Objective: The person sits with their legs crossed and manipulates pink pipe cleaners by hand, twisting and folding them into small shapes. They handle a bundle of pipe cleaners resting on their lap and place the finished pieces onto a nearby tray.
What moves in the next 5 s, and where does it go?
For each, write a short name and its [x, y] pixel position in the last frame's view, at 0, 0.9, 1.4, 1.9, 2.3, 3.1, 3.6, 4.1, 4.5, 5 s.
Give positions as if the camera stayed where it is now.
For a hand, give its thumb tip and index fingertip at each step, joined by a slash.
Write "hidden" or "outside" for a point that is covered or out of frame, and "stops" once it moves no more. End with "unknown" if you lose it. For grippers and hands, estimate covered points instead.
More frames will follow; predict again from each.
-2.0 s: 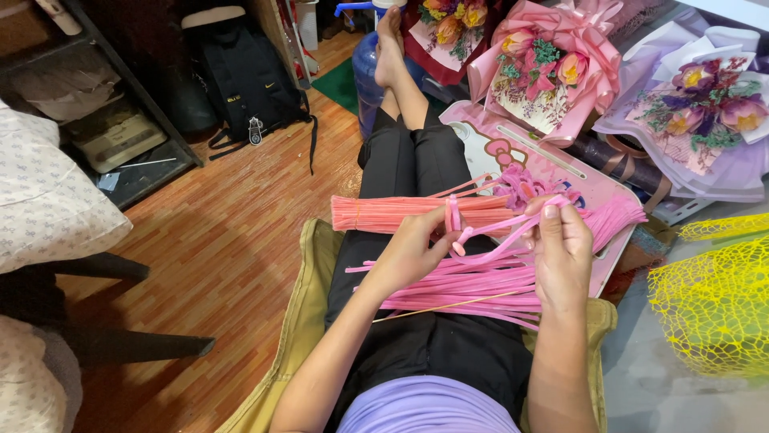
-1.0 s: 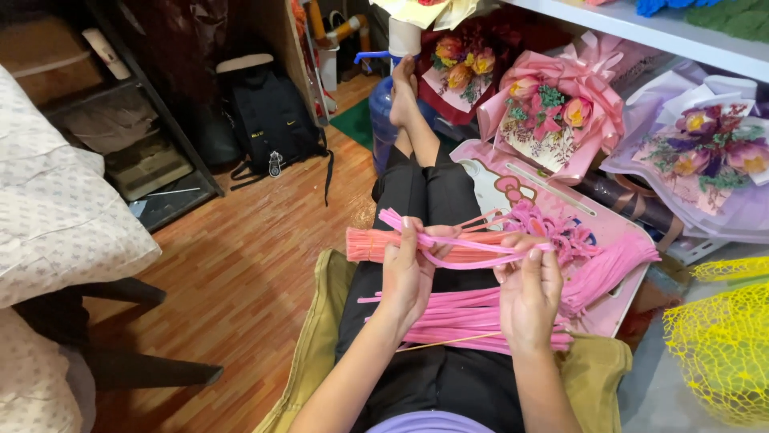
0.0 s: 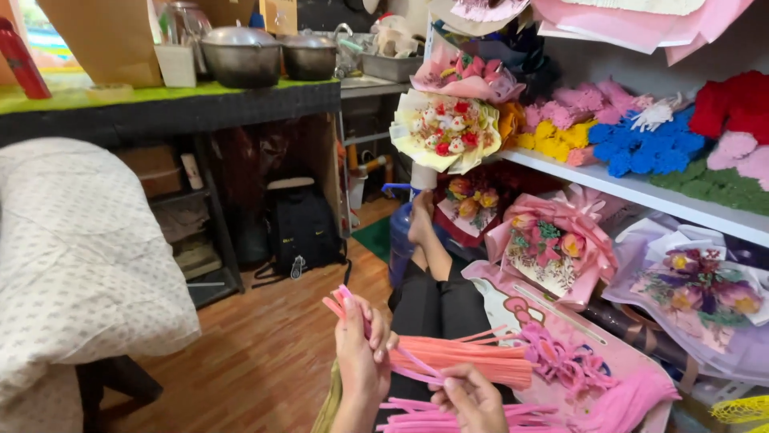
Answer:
pink and coral pipe cleaner piece: [387, 344] [371, 341] [387, 332] [400, 329] [387, 330] [420, 319] [413, 304] [411, 311] [396, 315] [396, 324]
left hand: [347, 294]/[370, 316] [351, 294]/[364, 319] [383, 296]/[386, 325] [388, 296]/[413, 318] [368, 299]/[390, 319] [402, 270]/[404, 286] [385, 254]/[389, 274] [384, 257]/[394, 281] [382, 275]/[386, 304] [392, 283]/[397, 322]
right hand: [449, 380]/[443, 375] [416, 414]/[420, 418] unknown

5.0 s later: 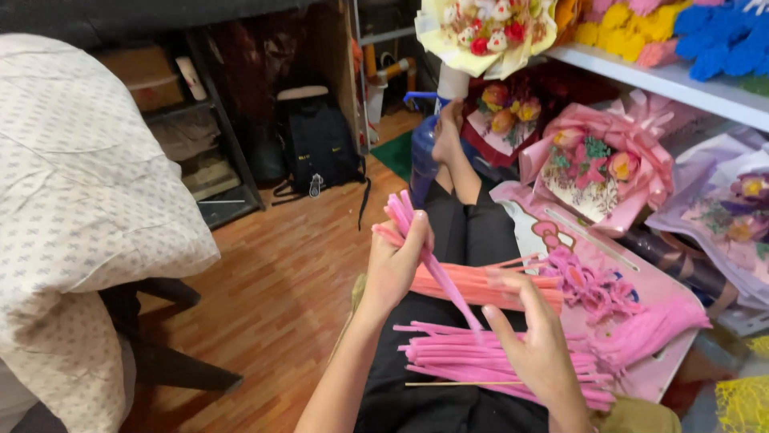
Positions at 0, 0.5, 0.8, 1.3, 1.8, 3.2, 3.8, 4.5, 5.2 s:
pink and coral pipe cleaner piece: [425, 256] [436, 261] [435, 252] [440, 259] [460, 260] [448, 256] [424, 238] [430, 243] [433, 237]
left hand: [422, 210]/[427, 254] [449, 235]/[438, 263] [451, 238]/[432, 266] [452, 241]/[438, 268] [482, 274]/[475, 258] [460, 254]/[462, 261] [404, 219]/[408, 223] [417, 224]/[429, 235] [419, 227]/[445, 221]
right hand: [488, 305]/[488, 283] [449, 282]/[453, 268] [455, 278]/[452, 278] [457, 276]/[453, 276] [470, 271]/[470, 271] [468, 279]/[468, 280] [497, 300]/[492, 280] [513, 308]/[504, 313] [489, 322]/[485, 340]

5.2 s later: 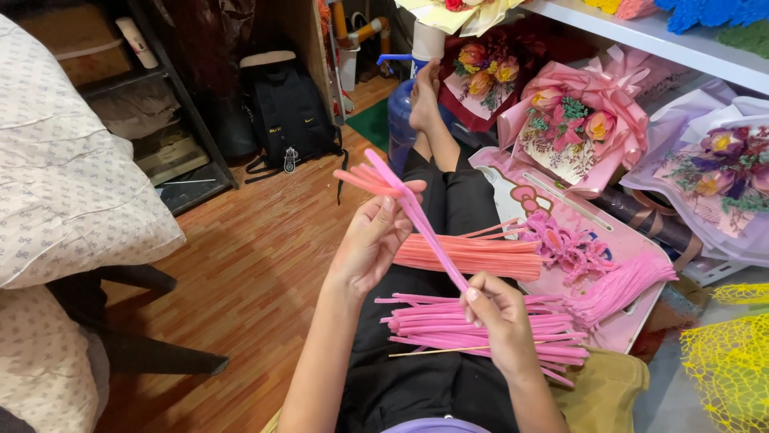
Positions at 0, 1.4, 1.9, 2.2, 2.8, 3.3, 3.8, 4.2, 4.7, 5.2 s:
pink and coral pipe cleaner piece: [410, 207] [399, 212] [440, 230] [460, 242] [458, 242] [464, 244] [459, 241] [462, 256] [468, 365] [465, 242]
left hand: [394, 197]/[421, 189] [388, 194]/[405, 195] [435, 219]/[440, 214] [457, 231]/[461, 227] [457, 226]/[460, 226] [458, 233]/[464, 229] [450, 231]/[455, 229] [456, 255]/[451, 267] [491, 366]/[481, 384] [464, 239]/[467, 232]
right hand: [469, 290]/[466, 309] [476, 289]/[476, 306] [488, 283]/[504, 240] [463, 263]/[478, 242] [470, 257]/[459, 257] [473, 256]/[467, 254] [462, 242]/[465, 248] [457, 254]/[462, 245] [466, 325]/[470, 322] [508, 255]/[499, 227]

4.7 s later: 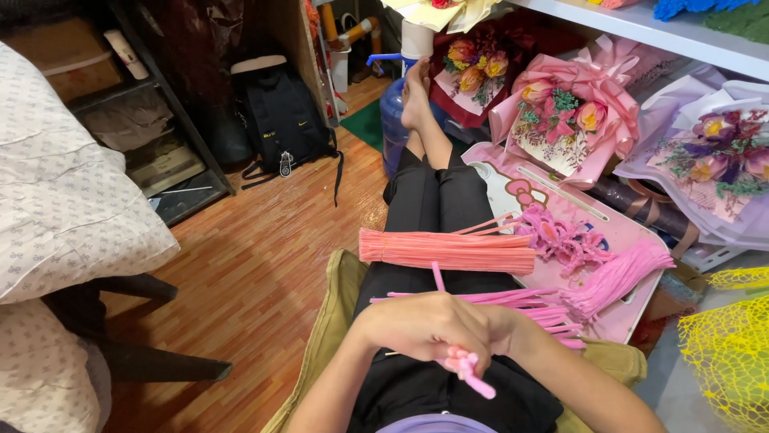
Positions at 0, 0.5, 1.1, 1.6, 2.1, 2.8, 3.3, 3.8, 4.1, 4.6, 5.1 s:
pink and coral pipe cleaner piece: [463, 361] [455, 238] [476, 254] [486, 262] [487, 265] [490, 265] [487, 271] [487, 266] [479, 277] [480, 266] [515, 247]
left hand: [482, 361]/[473, 379] [452, 235]/[456, 228] [473, 245]/[475, 255] [482, 254]/[475, 269] [484, 254]/[480, 268] [487, 262]/[487, 257] [490, 258]/[485, 275] [486, 257]/[482, 273] [493, 268]/[478, 274] [486, 260]/[484, 267] [504, 270]/[501, 260]
right hand: [461, 321]/[465, 317] [498, 249]/[490, 221] [486, 269]/[486, 263] [486, 270]/[492, 267] [491, 266]/[495, 264] [495, 270]/[497, 270] [492, 273]/[496, 270] [491, 266]/[493, 256] [488, 273]/[489, 265] [482, 272]/[486, 262] [514, 252]/[518, 252]

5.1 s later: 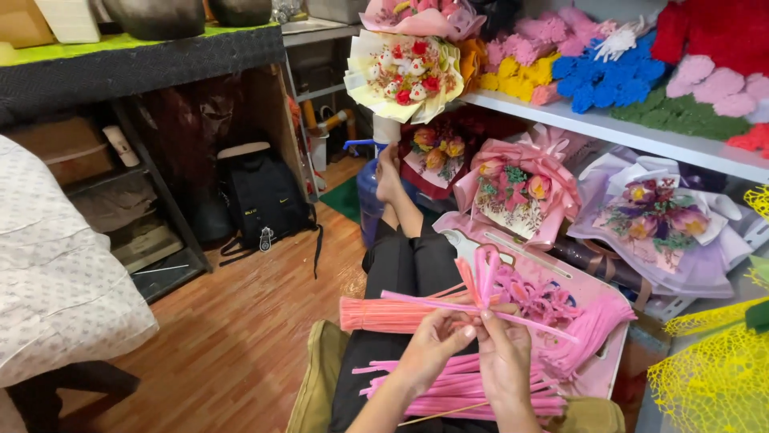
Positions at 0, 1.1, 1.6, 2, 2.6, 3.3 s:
pink and coral pipe cleaner piece: [483, 308] [429, 299] [428, 300] [412, 294] [424, 302] [427, 303]
left hand: [476, 330]/[473, 321] [430, 299]/[429, 310] [427, 297]/[429, 304] [412, 289]/[418, 298] [425, 296]/[427, 306] [435, 303]/[426, 312]
right hand: [483, 312]/[486, 313] [470, 308]/[472, 307] [472, 308]/[473, 323] [444, 328]/[456, 348] [455, 326]/[459, 336] [466, 298]/[466, 291]

